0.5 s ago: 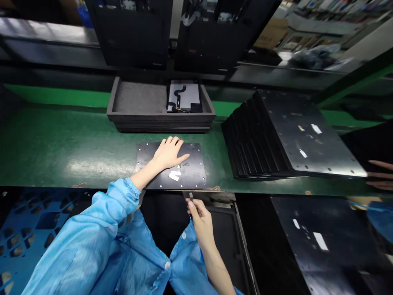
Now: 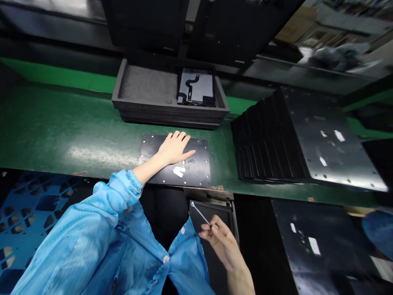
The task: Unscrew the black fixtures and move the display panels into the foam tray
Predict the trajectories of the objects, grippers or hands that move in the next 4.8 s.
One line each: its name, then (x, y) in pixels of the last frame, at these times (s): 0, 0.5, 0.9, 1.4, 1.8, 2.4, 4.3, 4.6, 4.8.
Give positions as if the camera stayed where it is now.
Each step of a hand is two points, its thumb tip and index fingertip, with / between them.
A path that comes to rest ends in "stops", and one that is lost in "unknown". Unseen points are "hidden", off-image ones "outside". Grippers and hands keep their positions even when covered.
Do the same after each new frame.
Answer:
thin metal pry tool: (203, 216) (195, 203) (200, 196) (196, 194) (198, 194) (202, 194) hidden hidden hidden
left hand: (194, 151)/(189, 138) (195, 151)/(189, 138) (195, 151)/(189, 138) (195, 151)/(190, 138) (195, 152)/(189, 139) (194, 152)/(189, 138) (182, 175)/(192, 168) (179, 183)/(188, 176) (181, 189)/(183, 177)
right hand: (212, 226)/(210, 222) (196, 213)/(191, 207) (199, 204)/(193, 208) (195, 200)/(189, 205) (196, 198)/(191, 202) (206, 198)/(206, 207) unknown

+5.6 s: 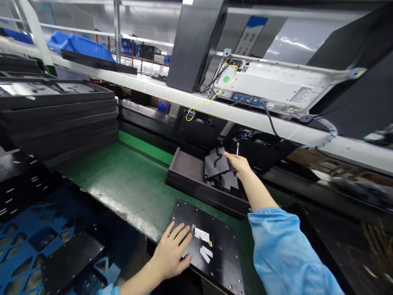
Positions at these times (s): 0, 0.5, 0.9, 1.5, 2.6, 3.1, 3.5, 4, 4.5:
black fixture with white and yellow labels: (206, 246) (205, 247) (203, 245) (205, 238) (197, 282) outside outside outside outside
thin metal pry tool: (238, 151) (223, 162) (268, 286) (260, 274) hidden hidden hidden outside outside
display panel with flex cable: (217, 162) (191, 164) stops
left hand: (190, 257)/(193, 236) (189, 255)/(194, 236) (166, 252)/(168, 230) (177, 253)/(170, 225) unknown
right hand: (224, 152)/(225, 155) (211, 165)/(206, 170) (246, 269)/(245, 270) (258, 279)/(255, 272) outside unknown

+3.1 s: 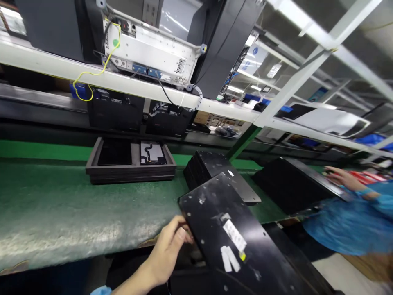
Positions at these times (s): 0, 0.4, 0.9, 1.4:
black fixture with white and yellow labels: (236, 242) (234, 203) (232, 175) (230, 175)
left hand: (185, 230)/(193, 226) (166, 249)/(168, 236) (159, 248)/(161, 236) (157, 251)/(162, 239)

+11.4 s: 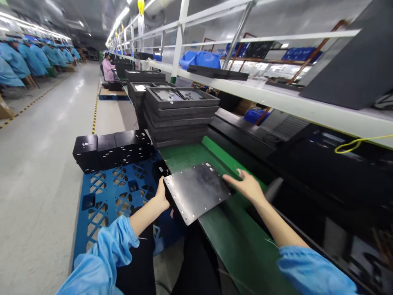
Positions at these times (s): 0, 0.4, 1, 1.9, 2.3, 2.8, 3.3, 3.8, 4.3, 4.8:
thin metal pry tool: hidden (301, 268) (346, 269) outside outside outside outside outside outside outside
small stack of black fixtures: (198, 195) (196, 193) (201, 188) (212, 180) stops
black fixture with small corner sticker: (198, 189) (197, 187) (203, 183) (214, 173) (214, 173) (217, 179) (229, 188) outside outside outside
right hand: (228, 173)/(231, 178) (274, 251)/(281, 239) (337, 272)/(352, 269) outside outside outside outside unknown

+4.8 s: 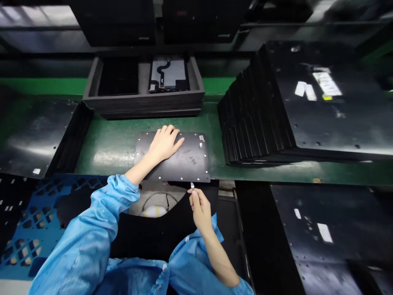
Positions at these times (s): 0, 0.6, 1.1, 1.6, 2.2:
black fixture with small corner sticker: (173, 157) (171, 156) (172, 158) (173, 156) (174, 147)
left hand: (183, 139)/(178, 132) (182, 140)/(178, 134) (182, 140)/(178, 133) (173, 181)/(178, 166) (174, 152)/(179, 149)

